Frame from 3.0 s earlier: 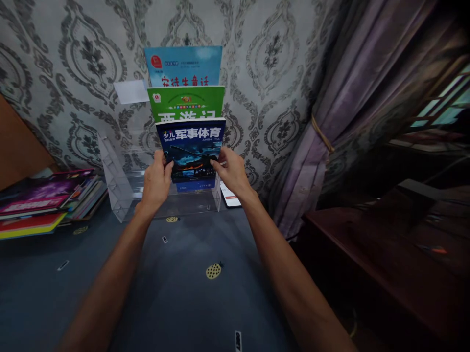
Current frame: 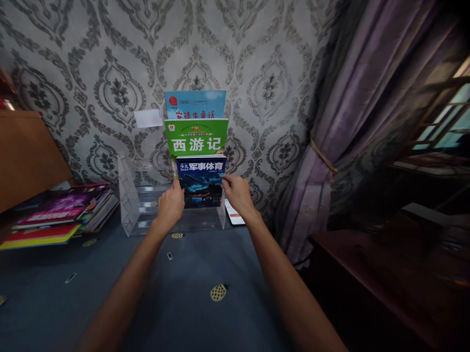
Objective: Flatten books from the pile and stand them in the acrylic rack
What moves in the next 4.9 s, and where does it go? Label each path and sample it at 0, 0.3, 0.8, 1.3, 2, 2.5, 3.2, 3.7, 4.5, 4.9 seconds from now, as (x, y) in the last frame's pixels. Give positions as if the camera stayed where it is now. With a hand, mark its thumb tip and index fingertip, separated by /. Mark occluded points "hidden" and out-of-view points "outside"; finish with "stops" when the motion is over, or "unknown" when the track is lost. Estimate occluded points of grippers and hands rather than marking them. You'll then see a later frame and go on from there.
magenta and purple book (奥秘探索): (60, 207) (60, 207) (60, 207) (60, 207) (60, 207) (60, 207) (60, 207) (60, 207) (63, 206) (51, 212)
left hand: (181, 190)/(179, 186) (181, 189)/(177, 172) (183, 190)/(184, 167) (184, 190)/(185, 167) (183, 190)/(185, 168) (179, 183)/(185, 170) (178, 180)/(186, 172) (114, 178)/(118, 170) (70, 223)/(69, 215) (50, 226)/(51, 224)
right hand: (223, 180)/(218, 185) (224, 180)/(222, 175) (224, 181)/(220, 178) (224, 180)/(219, 177) (222, 180)/(218, 176) (221, 176)/(217, 179) (218, 176)/(215, 181) (202, 203)/(199, 199) (198, 212)/(194, 204) (197, 213)/(193, 206)

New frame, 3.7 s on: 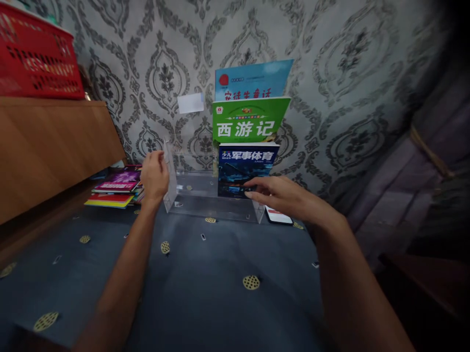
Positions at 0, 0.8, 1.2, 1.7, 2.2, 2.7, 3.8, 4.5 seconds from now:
magenta and purple book (奥秘探索): (120, 181) (123, 180) (116, 184) (131, 228) (163, 248) (165, 247) (243, 280) (235, 280)
left hand: (162, 160)/(165, 153) (128, 194)/(127, 188) (116, 194)/(116, 193) (158, 220)/(155, 220) (190, 224)/(193, 215) (160, 226)/(157, 228) (219, 245)/(224, 241) (218, 241)/(224, 235)
right hand: (246, 192)/(241, 189) (242, 201)/(235, 193) (240, 203)/(234, 195) (238, 205)/(232, 196) (236, 207)/(231, 197) (203, 246)/(202, 235) (230, 242)/(225, 232) (233, 246)/(231, 234)

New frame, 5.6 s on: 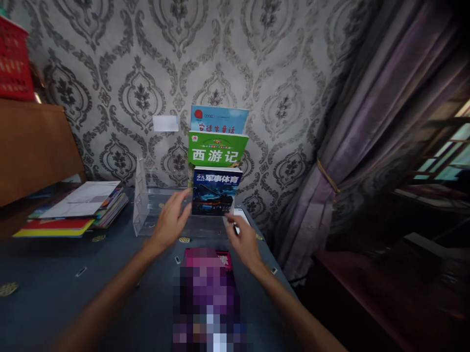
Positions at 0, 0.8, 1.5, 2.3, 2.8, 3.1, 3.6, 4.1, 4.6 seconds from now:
left hand: (189, 204)/(192, 191) (199, 199)/(198, 180) (199, 198)/(198, 180) (196, 198)/(198, 181) (193, 199)/(196, 182) (191, 199)/(196, 185) (211, 273)/(219, 261) (195, 261)/(201, 252) (188, 263)/(190, 248)
right hand: (228, 223)/(222, 216) (228, 195)/(232, 182) (227, 198)/(233, 182) (223, 200)/(223, 185) (224, 199)/(223, 184) (224, 199)/(222, 185) (225, 197)/(222, 187) (226, 207)/(222, 195) (190, 256)/(177, 246)

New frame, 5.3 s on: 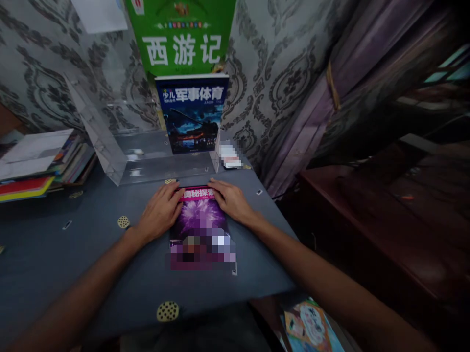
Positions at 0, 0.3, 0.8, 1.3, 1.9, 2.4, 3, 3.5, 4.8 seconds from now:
magenta and purple book (奥秘探索): (200, 222) (200, 222) (200, 222) (200, 222) (196, 222) (196, 217) (195, 212) (202, 218) (200, 220)
left hand: (182, 203)/(187, 192) (195, 213)/(201, 202) (193, 212)/(200, 201) (193, 213)/(199, 202) (174, 197)/(178, 185) (184, 200)/(188, 189) (168, 215)/(177, 219) (174, 225)/(193, 217) (181, 221)/(192, 208)
right hand: (215, 192)/(205, 184) (214, 199)/(204, 192) (210, 266)/(191, 249) (215, 285)/(197, 256) (210, 241)/(206, 219) (209, 232)/(211, 199) (219, 195)/(208, 188) (221, 202)/(206, 198) (218, 236)/(206, 216)

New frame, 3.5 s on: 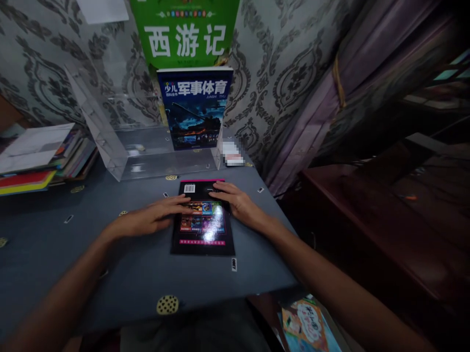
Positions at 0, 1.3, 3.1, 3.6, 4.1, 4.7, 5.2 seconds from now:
magenta and purple book (奥秘探索): (203, 214) (202, 216) (209, 241) (216, 253) (191, 188) (175, 215) (174, 209)
left hand: (175, 221)/(194, 213) (182, 217)/(194, 204) (205, 234)/(215, 225) (195, 229)/(215, 239) (168, 189)/(179, 183) (177, 197)/(180, 192) (206, 204)/(202, 200)
right hand: (223, 199)/(208, 195) (219, 232)/(207, 212) (218, 303)/(207, 277) (213, 288)/(205, 287) (231, 147)/(226, 156) (203, 195)/(207, 196) (210, 186)/(212, 188)

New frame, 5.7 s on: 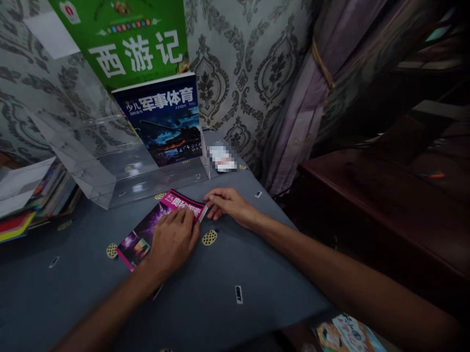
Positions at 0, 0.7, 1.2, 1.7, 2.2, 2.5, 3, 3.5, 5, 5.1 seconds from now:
magenta and purple book (奥秘探索): (160, 237) (160, 237) (174, 232) stops
left hand: (196, 221)/(192, 221) (197, 226)/(195, 220) (187, 267)/(188, 236) (190, 279)/(193, 251) (187, 274)/(192, 255) (182, 266)/(189, 251) (176, 249)/(183, 238) (167, 233)/(168, 218) (142, 227)/(148, 211) (142, 225)/(146, 210)
right hand: (205, 199)/(204, 200) (201, 210)/(201, 205) (197, 191)/(192, 191) (198, 193)/(191, 192) (202, 225)/(192, 225) (187, 266)/(180, 240) (179, 221)/(180, 200) (179, 276)/(182, 229) (188, 203)/(184, 188) (186, 202)/(182, 189)

